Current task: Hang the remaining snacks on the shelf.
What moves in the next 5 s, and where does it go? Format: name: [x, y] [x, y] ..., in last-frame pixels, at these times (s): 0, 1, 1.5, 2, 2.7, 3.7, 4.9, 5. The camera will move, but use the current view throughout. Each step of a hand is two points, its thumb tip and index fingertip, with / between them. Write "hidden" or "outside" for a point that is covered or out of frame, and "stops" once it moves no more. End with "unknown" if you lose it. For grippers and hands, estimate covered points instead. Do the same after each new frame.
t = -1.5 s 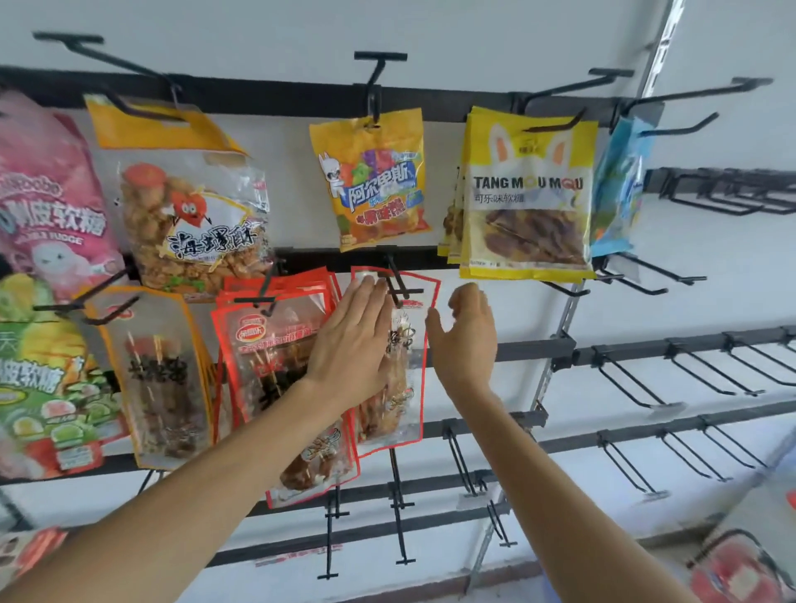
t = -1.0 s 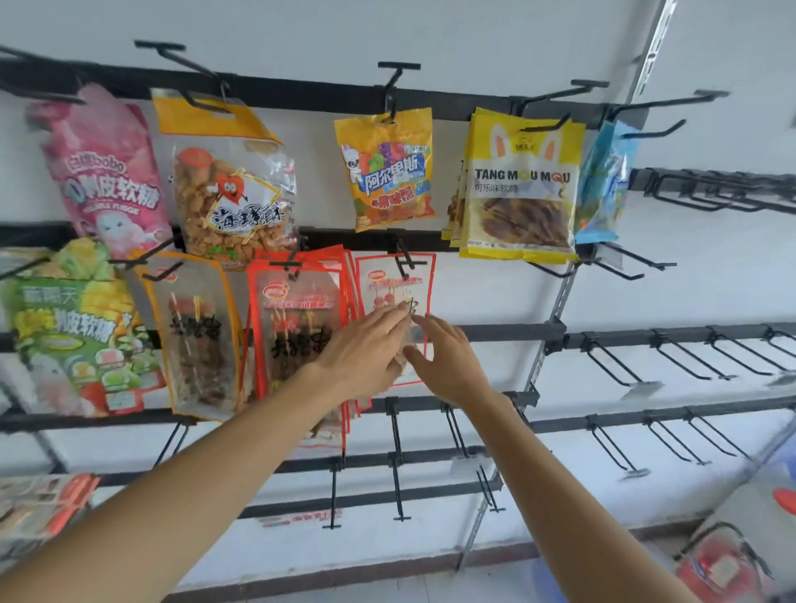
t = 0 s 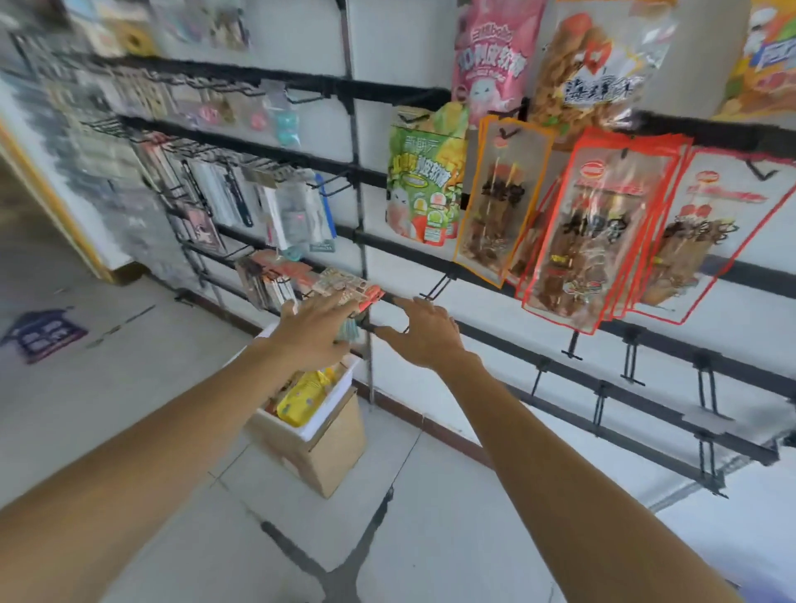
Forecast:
orange Alpenliebe candy bag: hidden [309, 340] [323, 361] [322, 366] [311, 304] [416, 259] [787, 74] outside
left hand: [348, 339]/[359, 295] [272, 339]/[269, 347] [288, 371]/[295, 364] [283, 367]/[295, 355] [298, 300]/[305, 304] [412, 211]/[409, 210] [722, 63]/outside [746, 65]/outside
right hand: [378, 327]/[397, 298] [307, 342]/[319, 337] [309, 377]/[327, 366] [321, 378]/[321, 374] [322, 304]/[319, 302] [417, 277]/[426, 270] outside outside

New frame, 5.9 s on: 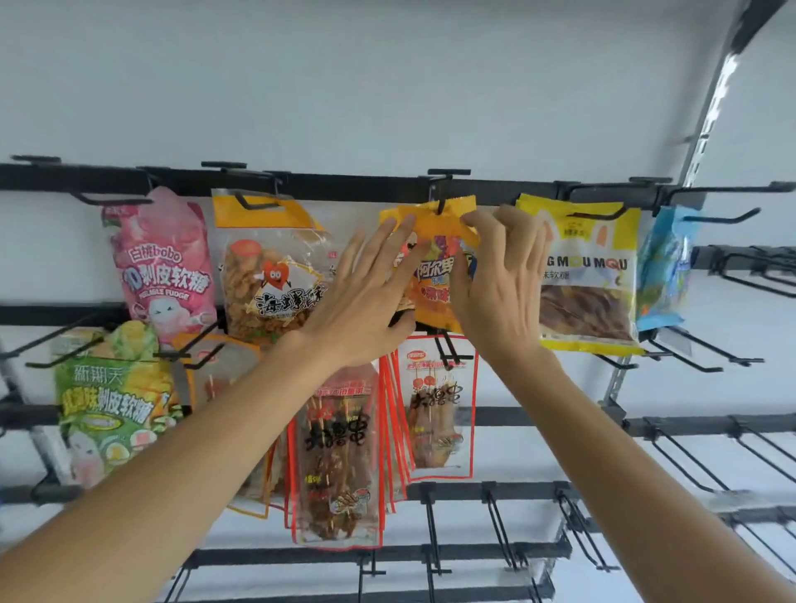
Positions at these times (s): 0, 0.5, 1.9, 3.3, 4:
left hand: [414, 305]/[425, 236] [414, 288]/[423, 222] outside outside outside
right hand: [475, 248]/[475, 218] [448, 280]/[461, 231] outside outside outside

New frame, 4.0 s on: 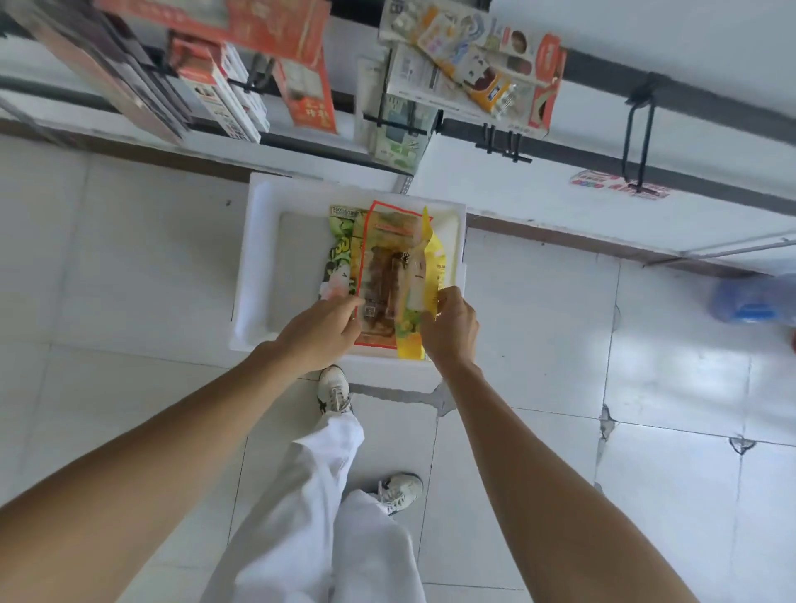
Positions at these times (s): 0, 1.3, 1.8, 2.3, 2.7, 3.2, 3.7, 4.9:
yellow candy pouch with clear window: [420, 283] outside outside hidden hidden hidden hidden hidden
left hand: [357, 316]/[364, 299] outside/[780, 537] outside unknown
right hand: [434, 318]/[437, 304] outside outside unknown

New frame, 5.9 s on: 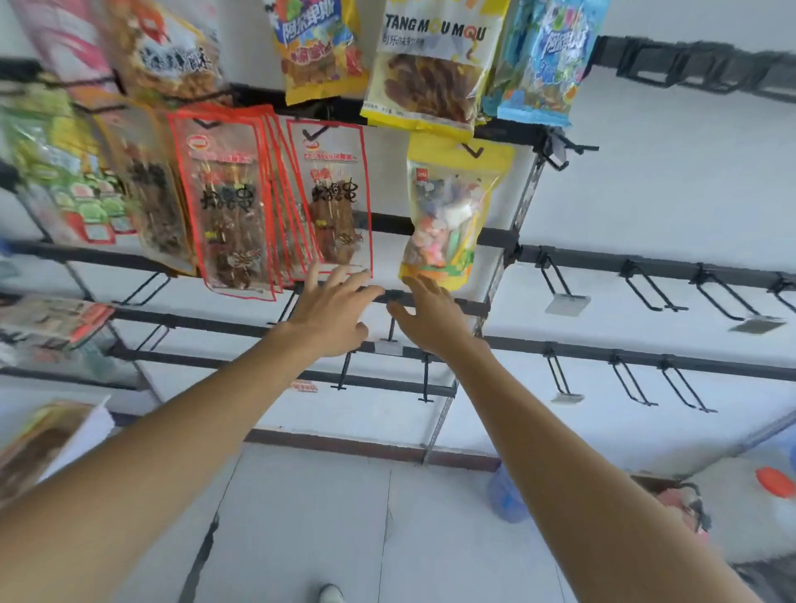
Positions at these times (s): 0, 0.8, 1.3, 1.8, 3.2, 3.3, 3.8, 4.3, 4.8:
red-edged clear skewer snack packet: [37, 450] [37, 450] [37, 450] [8, 452] outside outside outside outside outside
left hand: [363, 319]/[383, 281] outside outside outside outside outside outside outside outside
right hand: [390, 303]/[404, 275] outside outside outside outside outside outside outside outside

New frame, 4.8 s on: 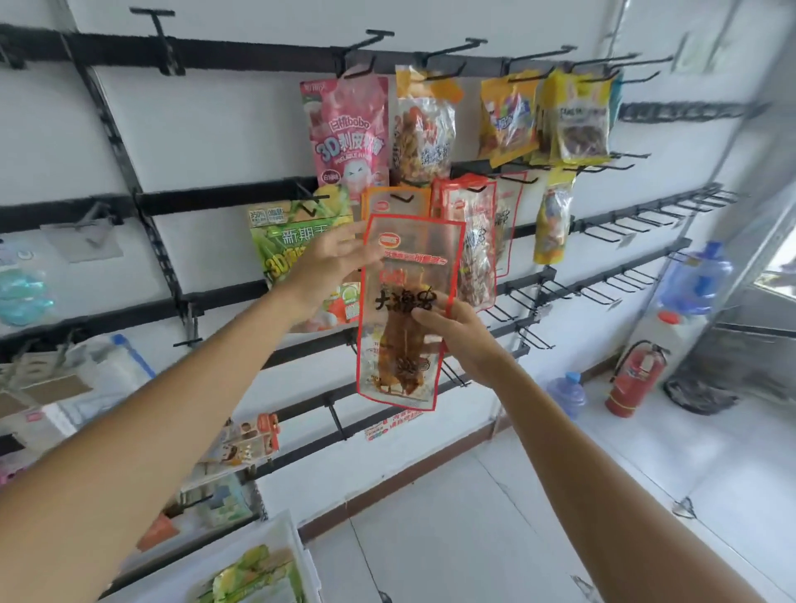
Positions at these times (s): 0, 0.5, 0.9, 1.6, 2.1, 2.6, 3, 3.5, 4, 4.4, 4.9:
red-edged clear skewer snack packet: [408, 312] [468, 272] [490, 266] [483, 246] [491, 245] [535, 235] [526, 231] [499, 231] [504, 224] stops
left hand: [387, 253]/[381, 231] [470, 221]/[462, 220] [493, 211]/[491, 197] [479, 225]/[484, 198] [487, 221]/[490, 196] [528, 227]/[531, 196] [524, 217]/[529, 186] [512, 232]/[498, 200] [538, 252]/[529, 235] [508, 333]/[477, 314] [396, 488]/[352, 477]
right hand: [416, 314]/[406, 307] [501, 246]/[515, 230] [512, 207]/[513, 209] [493, 187]/[495, 188] [502, 189]/[501, 190] [550, 186]/[549, 185] [536, 181]/[536, 183] [520, 212]/[519, 202] [528, 254]/[511, 239] [513, 319]/[485, 295] [411, 464]/[373, 441]

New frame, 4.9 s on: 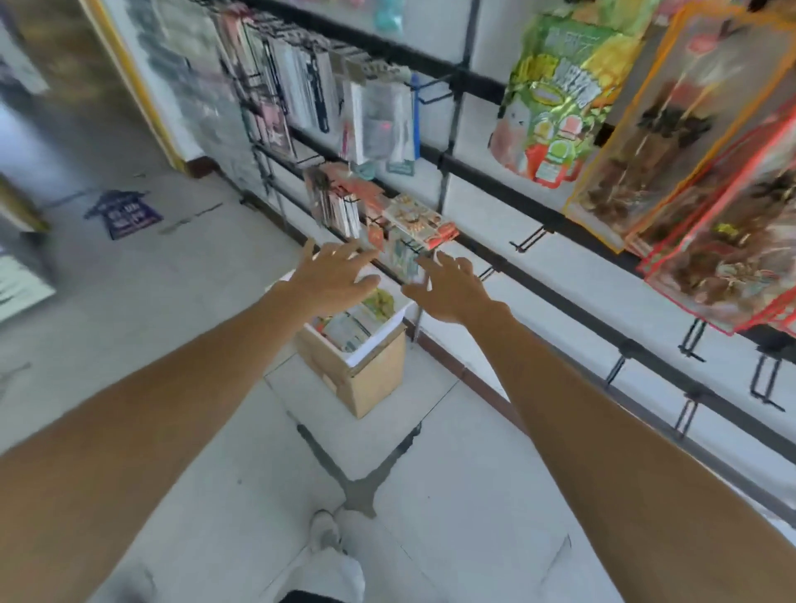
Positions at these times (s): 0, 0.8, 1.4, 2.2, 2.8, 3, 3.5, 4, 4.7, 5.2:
green peelable gummy pouch: [354, 323] [354, 323] [355, 318] [353, 314] [366, 285] [373, 262] [415, 251] [489, 231] [517, 111] [513, 96]
left hand: [377, 275]/[377, 247] [303, 280]/[303, 287] [323, 313]/[329, 311] [316, 311]/[344, 312] [324, 263]/[332, 267] [338, 233]/[348, 235] [389, 199]/[392, 197] [467, 160]/[472, 158] [503, 31]/[516, 11] outside
right hand: [405, 284]/[418, 256] [340, 281]/[351, 276] [338, 318]/[353, 319] [342, 303]/[359, 309] [355, 279]/[360, 276] [360, 258]/[366, 257] [398, 259]/[407, 253] [526, 177]/[606, 164] [553, 30]/[559, 46] outside

